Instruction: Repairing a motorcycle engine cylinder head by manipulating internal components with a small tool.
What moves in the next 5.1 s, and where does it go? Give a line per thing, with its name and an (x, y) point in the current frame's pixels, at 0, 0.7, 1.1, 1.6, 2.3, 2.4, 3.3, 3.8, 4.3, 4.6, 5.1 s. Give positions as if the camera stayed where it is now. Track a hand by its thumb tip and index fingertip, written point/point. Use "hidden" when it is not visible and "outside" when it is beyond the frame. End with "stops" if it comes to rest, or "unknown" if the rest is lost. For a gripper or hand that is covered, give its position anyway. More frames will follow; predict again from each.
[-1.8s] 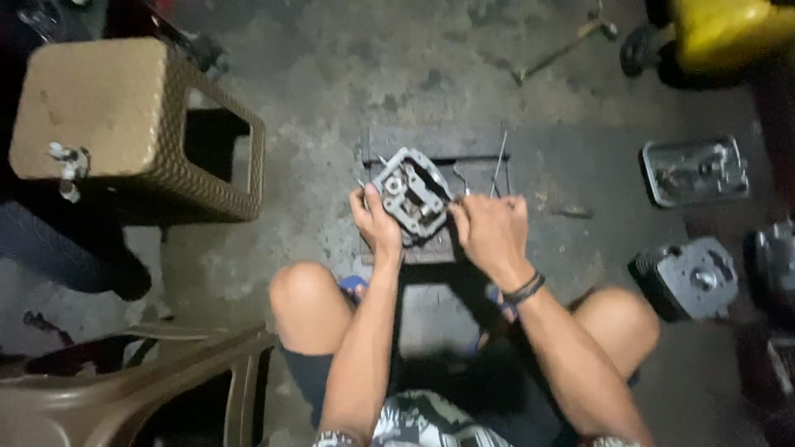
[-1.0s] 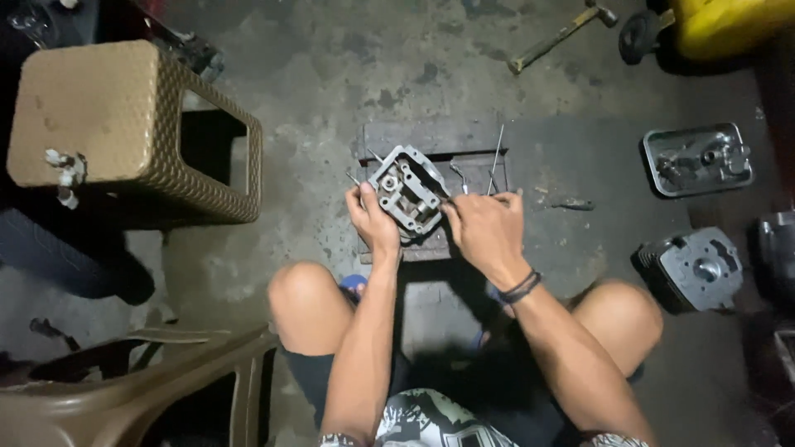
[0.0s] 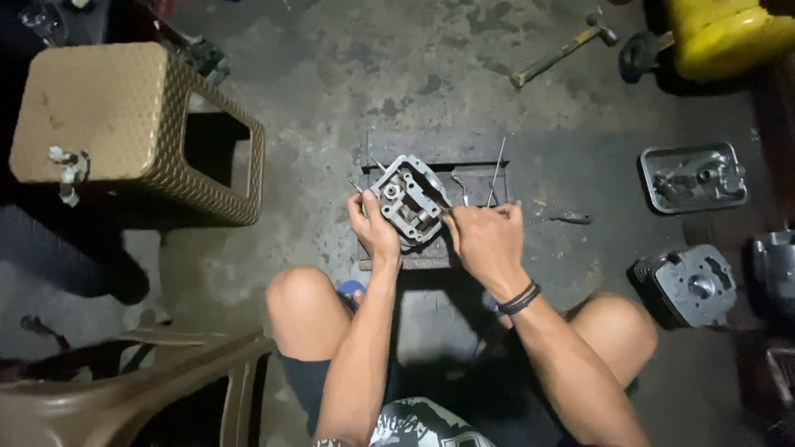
thin metal scraping tool: (447, 210) (447, 208) (446, 210) (454, 207) (460, 215) (459, 223) (455, 220) (451, 225) (454, 221) (461, 214) (480, 201)
right hand: (448, 215)/(456, 226) (449, 213)/(456, 223) (444, 217)/(453, 225) (452, 213)/(460, 218) (457, 221)/(460, 218) (446, 231)/(449, 228) (448, 229)/(452, 229) (449, 232)/(452, 231) (449, 235)/(456, 236) (460, 228)/(467, 230) (491, 202)/(488, 197)

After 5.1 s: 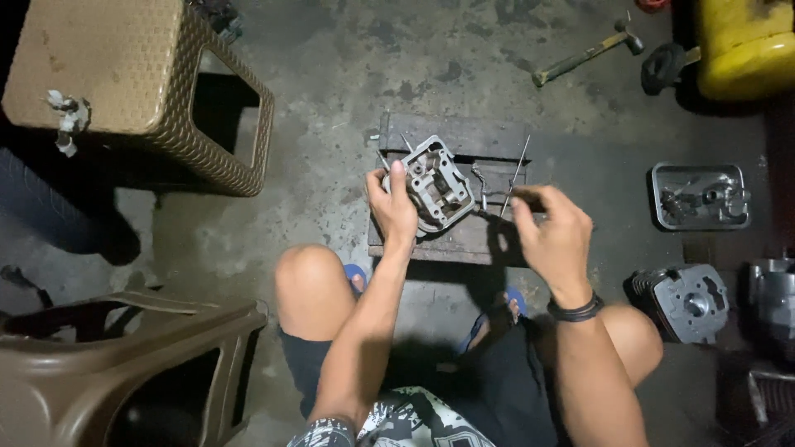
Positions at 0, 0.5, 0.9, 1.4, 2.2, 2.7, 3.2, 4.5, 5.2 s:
thin metal scraping tool: (508, 199) (491, 211) (483, 213) (474, 217) stops
left hand: (396, 166)/(391, 175) (406, 162)/(391, 169) (410, 165)/(394, 170) stops
right hand: (519, 201)/(517, 195) (497, 219)/(494, 208) (485, 225)/(481, 212) (471, 226)/(473, 225) (471, 225)/(478, 229) (475, 226)/(481, 236) (473, 225)/(478, 230) stops

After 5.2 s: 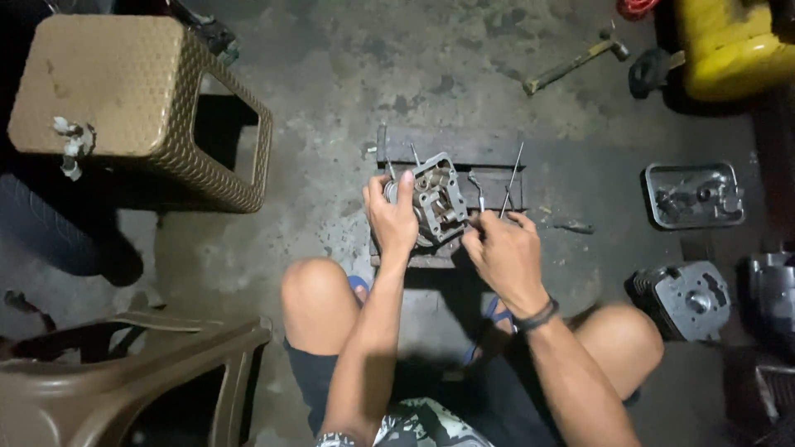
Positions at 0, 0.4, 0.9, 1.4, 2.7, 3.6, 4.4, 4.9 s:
left hand: (410, 176)/(393, 181) (411, 177)/(393, 183) (411, 177)/(393, 182) (412, 178)/(395, 182) (409, 187)/(395, 188) (409, 181)/(395, 182) (381, 187)/(383, 192) (381, 187)/(384, 193)

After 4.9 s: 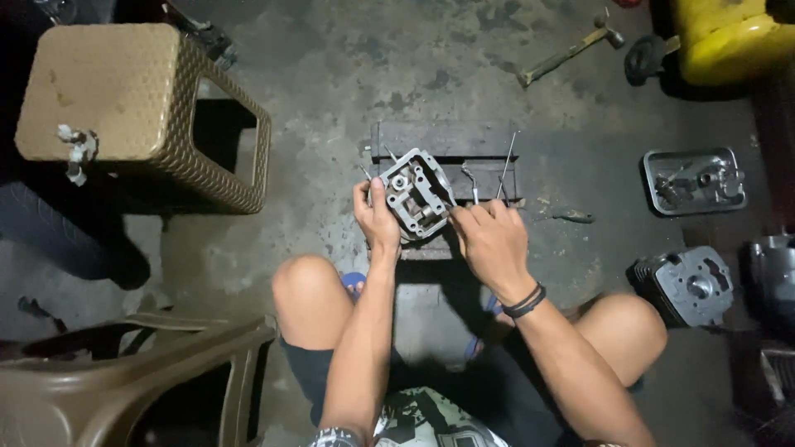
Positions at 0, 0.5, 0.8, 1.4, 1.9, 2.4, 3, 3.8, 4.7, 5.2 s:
thin metal scraping tool: (452, 210) (451, 212) (447, 216) (455, 208) (452, 210) (452, 209) (455, 207) (484, 213) stops
left hand: (375, 181)/(379, 187) (374, 181)/(377, 187) (374, 182)/(379, 186) (373, 182)/(379, 187) (371, 183)/(379, 188) (372, 183)/(379, 189) (372, 184)/(378, 191) (356, 197)/(366, 201) stops

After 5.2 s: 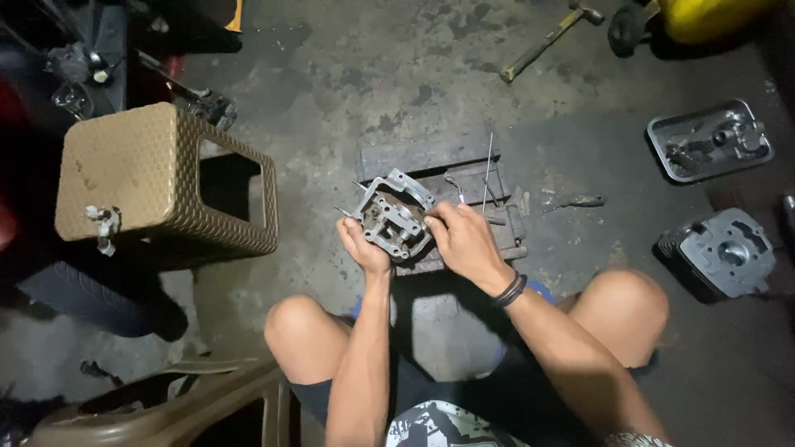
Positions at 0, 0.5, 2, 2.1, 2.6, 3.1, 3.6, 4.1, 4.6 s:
thin metal scraping tool: (463, 217) (463, 218) (448, 218) (448, 218) (437, 218) stops
right hand: (429, 221)/(429, 218) (428, 222)/(426, 221) (441, 232)/(441, 229) (441, 231)/(440, 227) (438, 231)/(435, 226) (437, 224)/(432, 218) stops

